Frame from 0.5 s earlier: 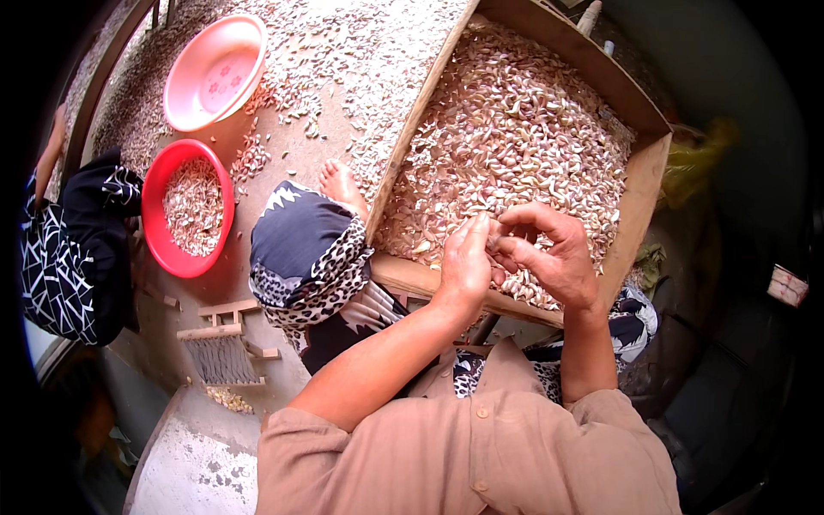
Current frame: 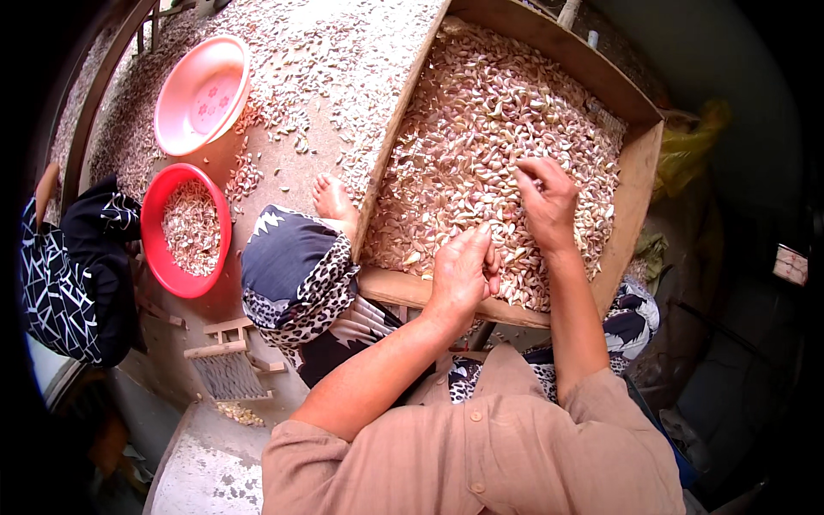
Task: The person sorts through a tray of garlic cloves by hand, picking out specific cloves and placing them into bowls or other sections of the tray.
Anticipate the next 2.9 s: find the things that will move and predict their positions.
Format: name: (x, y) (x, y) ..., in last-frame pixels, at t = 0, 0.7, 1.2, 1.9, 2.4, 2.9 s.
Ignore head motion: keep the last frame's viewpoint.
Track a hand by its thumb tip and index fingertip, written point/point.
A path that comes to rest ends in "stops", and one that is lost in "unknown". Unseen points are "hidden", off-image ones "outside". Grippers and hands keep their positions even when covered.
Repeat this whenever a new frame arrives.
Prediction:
pale garlic clump: (452, 24) (452, 24) (452, 24) (454, 95) (502, 264) hidden
right hand: (521, 173)/(521, 163) (496, 162)/(494, 148) (556, 89)/(567, 84) (437, 115)/(446, 88) (488, 280)/(486, 262) (500, 183)/(499, 180)

